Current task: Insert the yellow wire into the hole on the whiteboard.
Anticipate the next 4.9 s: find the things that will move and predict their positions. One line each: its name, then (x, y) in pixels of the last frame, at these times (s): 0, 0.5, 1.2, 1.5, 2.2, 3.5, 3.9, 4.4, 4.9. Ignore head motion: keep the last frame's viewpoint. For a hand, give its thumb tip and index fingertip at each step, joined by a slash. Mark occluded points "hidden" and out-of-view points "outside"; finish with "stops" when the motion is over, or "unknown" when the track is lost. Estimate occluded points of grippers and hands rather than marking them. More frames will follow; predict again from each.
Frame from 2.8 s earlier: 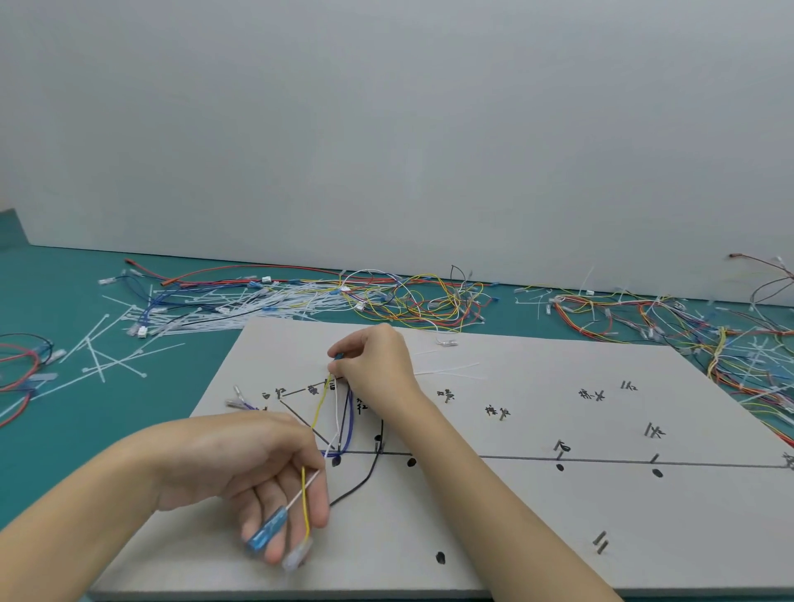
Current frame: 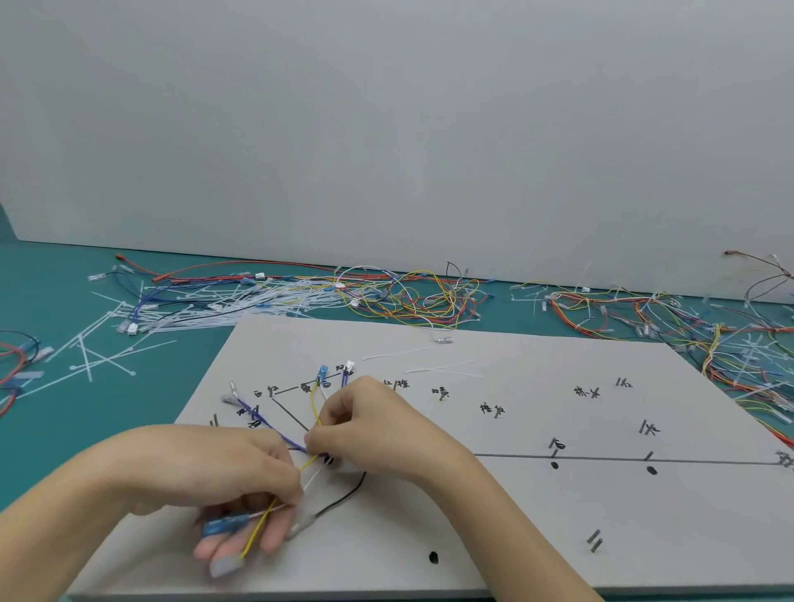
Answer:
yellow and white wire pair: hidden (327, 444) (327, 445) (326, 444) (307, 438) (334, 440) (347, 448) (359, 444) (372, 439)

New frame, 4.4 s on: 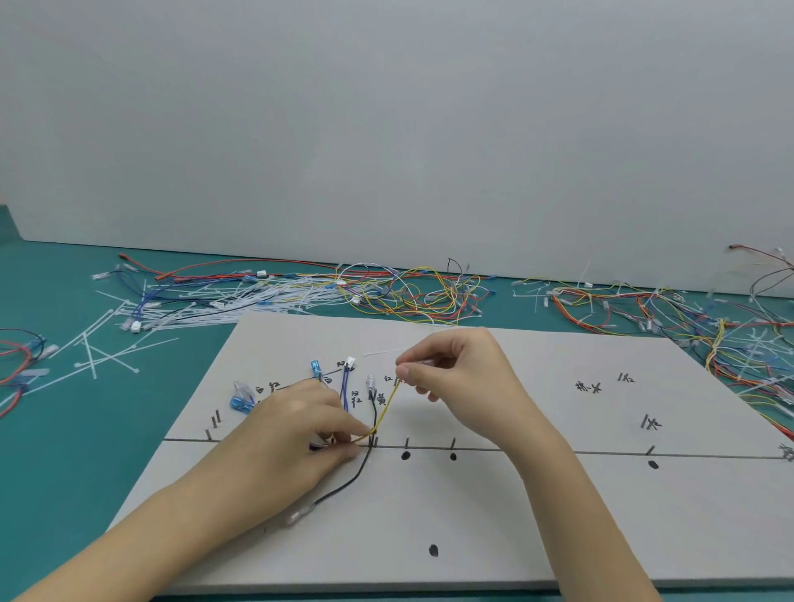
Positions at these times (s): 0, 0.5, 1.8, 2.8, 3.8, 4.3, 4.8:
yellow and white wire pair: (360, 438) (372, 433) (372, 434) (343, 448) stops
left hand: (359, 458)/(372, 443) (367, 451)/(374, 451) (371, 436)/(380, 439) (334, 389)/(347, 398) (304, 405)/(297, 408) (276, 402)/(282, 393) (274, 393)/(226, 406)
right hand: (397, 370)/(395, 371) (389, 357)/(380, 346) (364, 375)/(367, 371) (382, 354)/(370, 359) (368, 388)/(365, 392) stops

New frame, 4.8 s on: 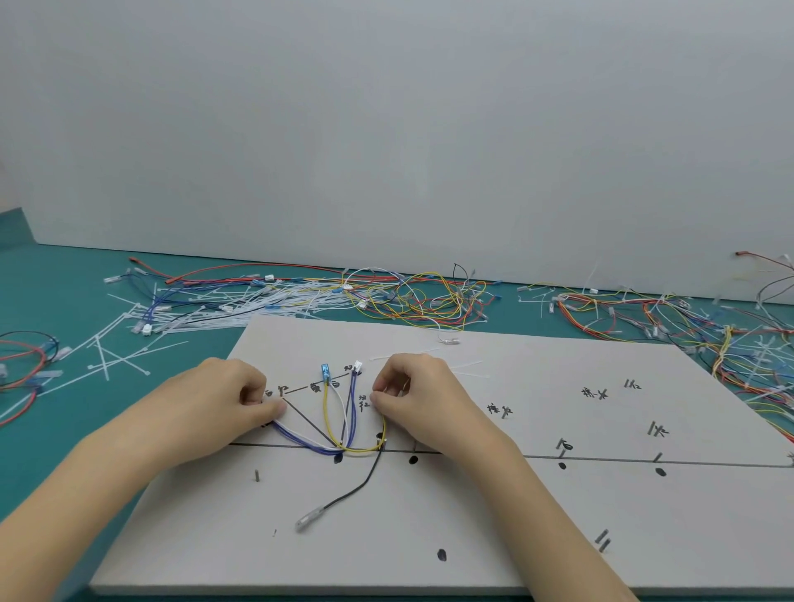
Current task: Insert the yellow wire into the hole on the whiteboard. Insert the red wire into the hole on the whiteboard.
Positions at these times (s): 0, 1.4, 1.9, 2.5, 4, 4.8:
yellow and white wire pair: (349, 451) (373, 446) stops
left hand: (283, 396)/(236, 408) (309, 387)/(274, 415) (312, 380)/(261, 407) (309, 381)/(261, 408) (218, 295)/(183, 279) (212, 296)/(175, 287)
right hand: (375, 392)/(375, 394) (390, 388)/(398, 393) (388, 388)/(397, 391) (395, 379)/(394, 385) (394, 385)/(391, 390) (393, 386)/(392, 390)

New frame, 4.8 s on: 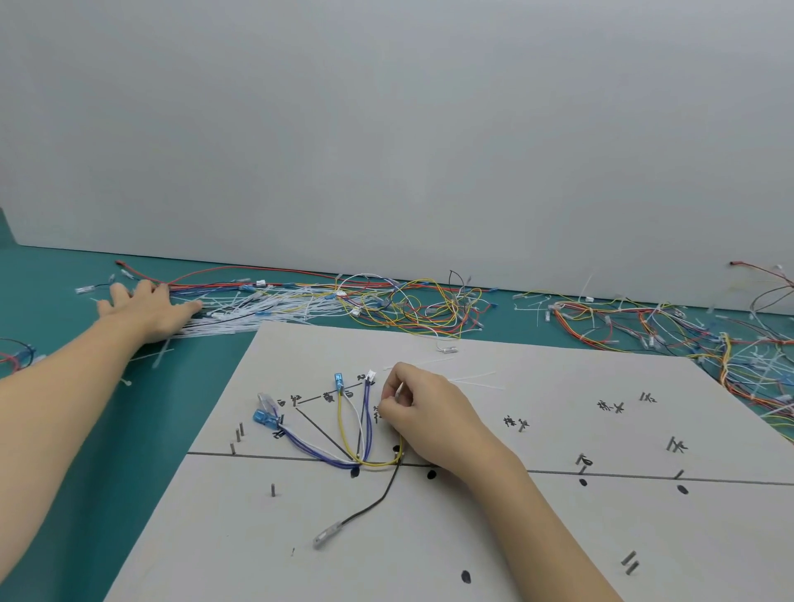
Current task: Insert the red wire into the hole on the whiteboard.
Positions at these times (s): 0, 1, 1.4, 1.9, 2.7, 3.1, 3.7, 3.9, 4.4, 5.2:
red wire: (251, 267) (288, 269) (294, 263) (354, 334) (317, 362) (278, 363) (371, 403) (394, 400) (441, 404) (484, 348)
left hand: (200, 302)/(162, 291) (225, 237)/(205, 248) (340, 300)/(313, 303) (445, 474)/(449, 414) (311, 327)/(325, 293) (284, 336)/(315, 323) (381, 410)/(372, 416) (361, 304)/(362, 335) (290, 267)/(254, 249) (300, 319)/(309, 312)
right hand: (386, 398)/(386, 402) (385, 396)/(384, 398) (390, 359)/(384, 359) (383, 358)/(367, 349) (392, 396)/(368, 401) (366, 366)/(349, 371) (392, 348)/(367, 349) (392, 350)/(365, 342) (426, 389)/(402, 404) (494, 357)/(476, 334)

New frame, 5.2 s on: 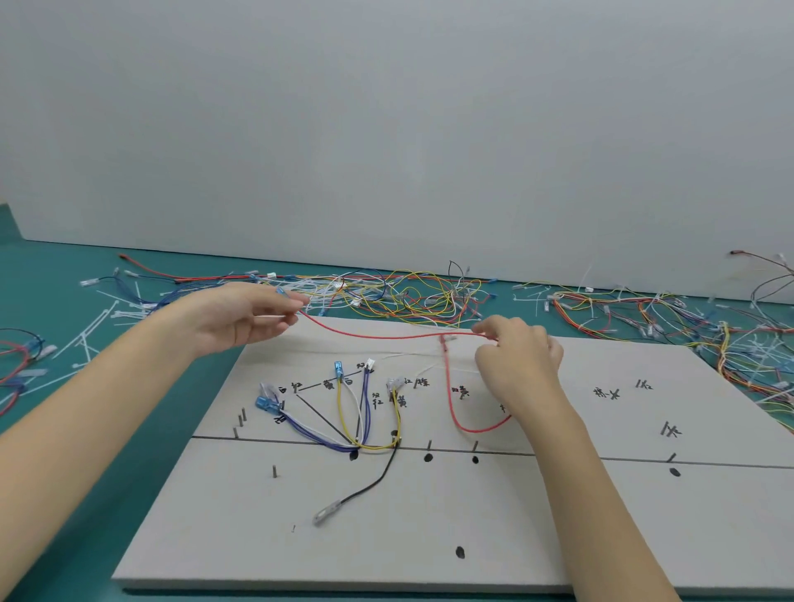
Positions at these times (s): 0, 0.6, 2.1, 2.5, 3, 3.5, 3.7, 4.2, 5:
red wire: (478, 334) (402, 392) (426, 444) (424, 451) (424, 464) (414, 454) (414, 458) (431, 458) (432, 448)
left hand: (300, 309)/(309, 303) (267, 388)/(283, 389) (231, 417)/(234, 391) (221, 416)/(233, 413) (249, 401)/(255, 387) (379, 458)/(372, 449) (382, 453)/(373, 446) (385, 455)/(401, 420) (397, 457)/(410, 423)
right hand: (491, 346)/(473, 324) (357, 390)/(344, 384) (385, 428)/(409, 435) (394, 439)/(412, 446) (400, 457)/(416, 459) (408, 449)/(426, 451) (407, 451)/(428, 447) (435, 449)/(453, 451) (435, 431)/(433, 439)

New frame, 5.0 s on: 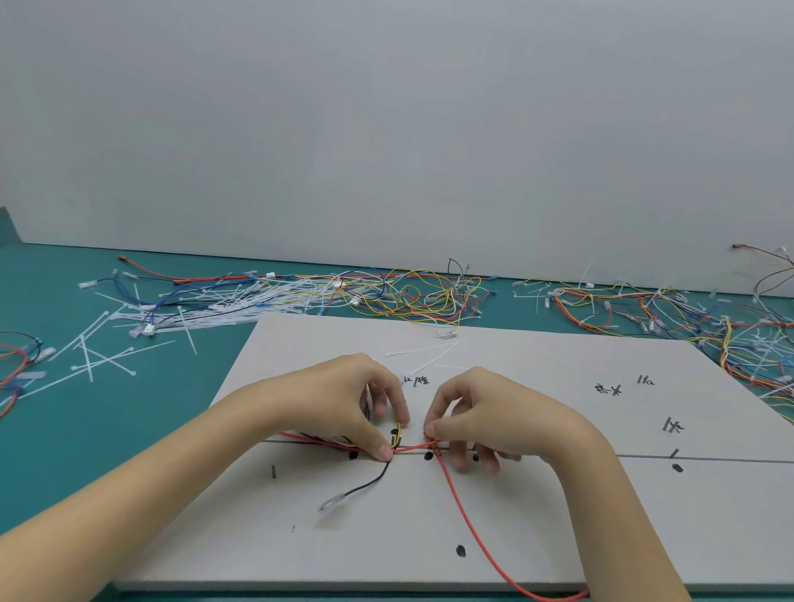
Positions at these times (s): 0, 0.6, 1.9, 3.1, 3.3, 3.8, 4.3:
red wire: (433, 446) (438, 460) (452, 449) (378, 438) (391, 439) (422, 440) (467, 443)
whiteboard with pegs and markings: (475, 439) (475, 439) (475, 439) (394, 426) stops
left hand: (397, 456)/(410, 421) (405, 449)/(414, 446) (406, 442)/(408, 448) (341, 424)/(343, 421) (394, 440)/(394, 441) (414, 431)/(416, 430) (446, 428)/(471, 435)
right hand: (436, 428)/(434, 437) (408, 407)/(435, 463) (467, 441)/(486, 452) (386, 429)/(396, 434) (394, 428)/(392, 427) (483, 440)/(492, 442) (518, 434)/(517, 443)

